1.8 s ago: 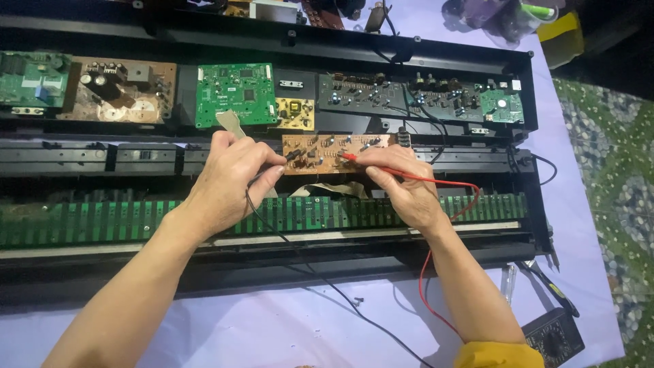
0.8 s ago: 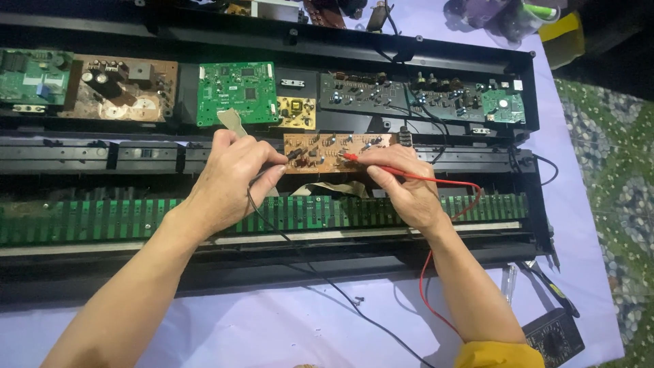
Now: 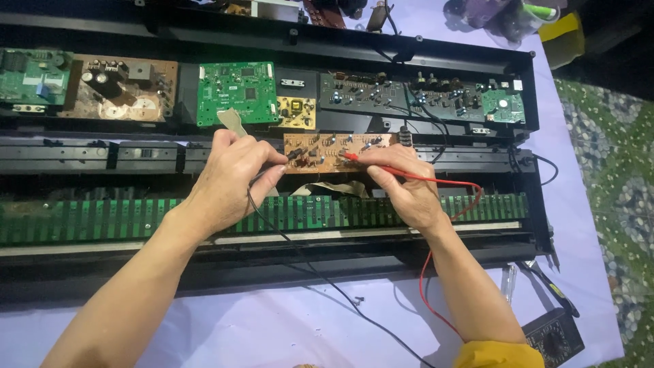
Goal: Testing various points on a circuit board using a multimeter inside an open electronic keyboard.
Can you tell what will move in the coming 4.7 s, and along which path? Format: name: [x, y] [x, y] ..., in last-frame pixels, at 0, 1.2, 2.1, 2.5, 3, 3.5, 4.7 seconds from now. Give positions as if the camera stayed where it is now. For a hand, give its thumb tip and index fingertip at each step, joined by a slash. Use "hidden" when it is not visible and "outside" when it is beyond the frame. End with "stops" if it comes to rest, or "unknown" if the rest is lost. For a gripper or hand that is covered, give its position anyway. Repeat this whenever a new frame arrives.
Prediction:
left hand: [284, 171]/[280, 163] [283, 171]/[280, 164] [284, 171]/[280, 163] [285, 170]/[281, 163] [289, 169]/[284, 165] [292, 173]/[287, 166] [294, 180]/[292, 171]

